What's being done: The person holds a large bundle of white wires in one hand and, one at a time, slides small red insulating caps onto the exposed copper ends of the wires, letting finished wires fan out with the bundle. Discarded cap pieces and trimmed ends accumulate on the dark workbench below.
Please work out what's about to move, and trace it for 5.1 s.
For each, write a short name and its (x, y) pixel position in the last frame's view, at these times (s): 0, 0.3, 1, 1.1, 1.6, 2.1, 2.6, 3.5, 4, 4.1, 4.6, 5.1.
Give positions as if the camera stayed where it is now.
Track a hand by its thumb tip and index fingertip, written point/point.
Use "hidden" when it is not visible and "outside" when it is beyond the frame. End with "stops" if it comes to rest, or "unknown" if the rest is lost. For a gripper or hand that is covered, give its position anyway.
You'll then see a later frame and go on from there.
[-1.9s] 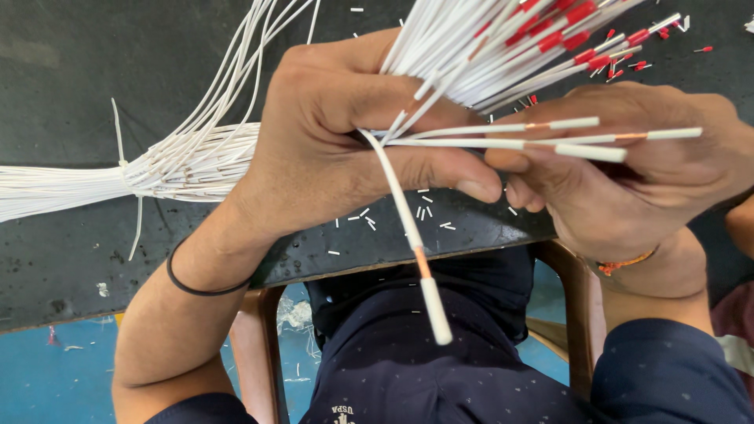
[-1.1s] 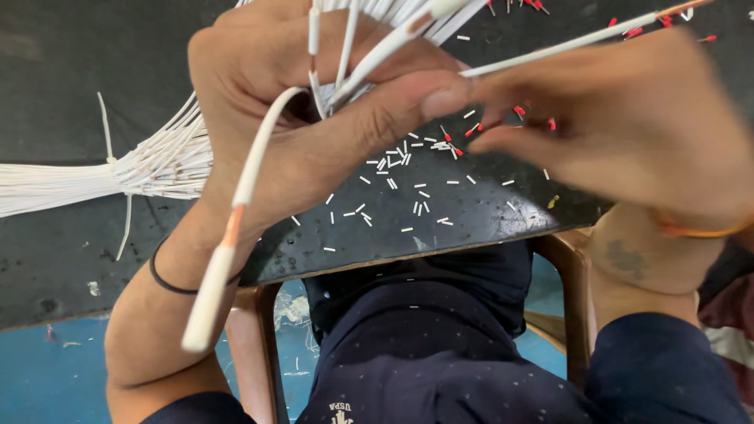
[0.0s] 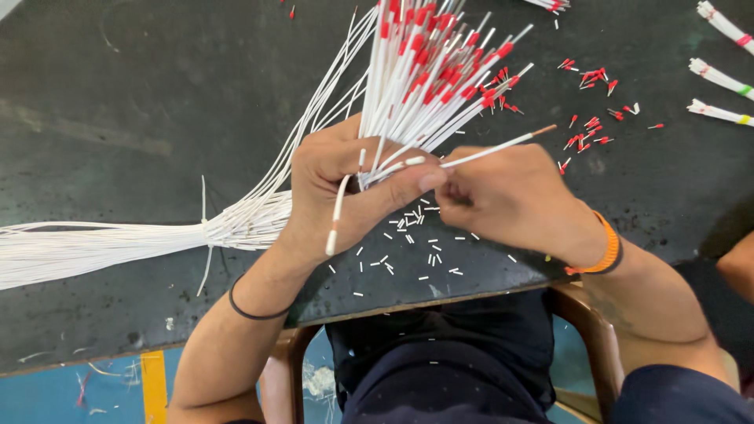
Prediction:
bundle of white wires: (377, 153) (376, 149) (380, 152) (379, 157) (381, 161) (383, 158) (385, 156) (388, 155) (404, 156) (400, 154) stops
small red insulating cap: hidden hidden hidden (542, 126) (575, 126) (563, 149) (573, 153) (546, 165) (552, 166) (555, 174) (573, 160) (566, 127)
left hand: (430, 179)/(429, 163) (430, 179)/(427, 162) (432, 186)/(430, 170) (431, 189)/(429, 174) (433, 196)/(427, 185) (438, 199)/(429, 181) (439, 197)/(430, 179) (437, 195)/(431, 178) (441, 206)/(450, 188) (444, 203)/(447, 187) (452, 209)/(454, 179) (440, 213)/(445, 177)
right hand: (446, 194)/(456, 186) (510, 155)/(518, 145) (529, 142)/(527, 126) (554, 131)/(553, 117) (613, 117)/(578, 134) (603, 130)/(569, 152) (615, 135)/(576, 154) (543, 180)/(552, 149) (540, 192)/(552, 151) (540, 200)/(549, 149) (503, 179)/(512, 163) (508, 160)/(518, 146)

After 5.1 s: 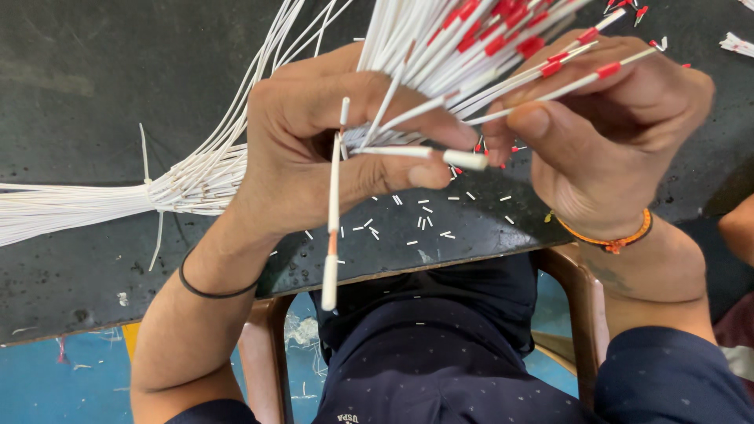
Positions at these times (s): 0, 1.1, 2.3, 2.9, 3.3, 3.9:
bundle of white wires: (386, 100) (411, 109) (417, 119) (378, 103) (377, 112) (379, 102)
left hand: (440, 184)/(448, 136) (443, 167)/(471, 140) (470, 176)/(468, 163) (435, 132)/(447, 136) (423, 143)/(440, 136) (430, 141)/(449, 133)
right hand: (525, 113)/(539, 95) (476, 160)/(528, 107) (559, 159)/(553, 140) (486, 172)/(478, 140) (468, 171)/(476, 158) (460, 169)/(467, 139)

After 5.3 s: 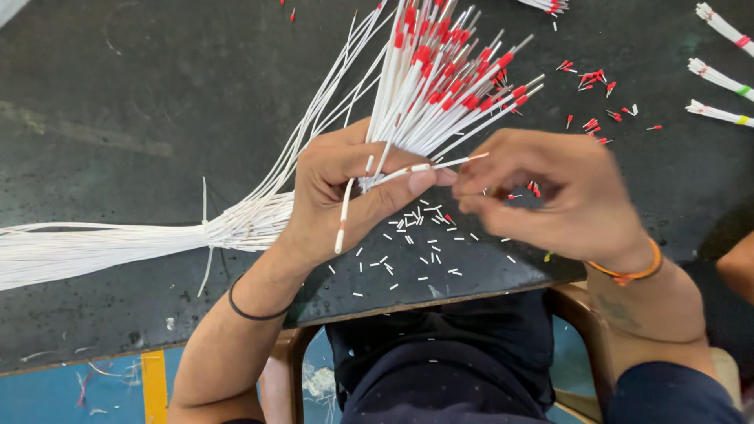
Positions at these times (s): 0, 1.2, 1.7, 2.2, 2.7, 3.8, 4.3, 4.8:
bundle of white wires: (386, 153) (389, 158) (393, 159) (395, 159) (396, 159) (403, 156) (400, 159) (391, 146)
small red insulating cap: hidden (514, 169) (523, 180) (524, 178) (520, 186) (489, 180) (508, 188) (516, 164)
left hand: (425, 181)/(436, 177) (432, 199)/(429, 193) (434, 202)/(427, 196) (436, 206)/(433, 191) (441, 205)/(438, 190) (434, 206)/(434, 189) (429, 196)/(429, 195) (413, 170)/(429, 180)
right hand: (470, 204)/(469, 188) (550, 150)/(520, 156) (559, 157)/(532, 168) (557, 157)/(533, 163) (550, 168)/(534, 174) (484, 180)/(499, 178) (479, 189)/(483, 179) (439, 167)/(428, 151)

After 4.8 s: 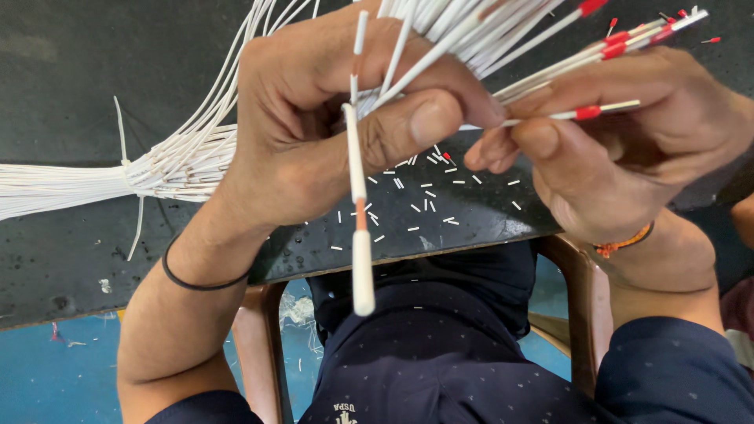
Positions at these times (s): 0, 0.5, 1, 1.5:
bundle of white wires: (401, 77) (434, 100) (415, 88) (436, 106)
small red insulating cap: (587, 113) (602, 93) hidden hidden
left hand: (439, 126)/(458, 137) (475, 217)/(481, 182) (485, 169)/(484, 141) (445, 156)/(483, 146)
right hand: (464, 109)/(447, 81) (558, 113)/(582, 92) (538, 108)/(552, 110) (536, 193)/(536, 133)

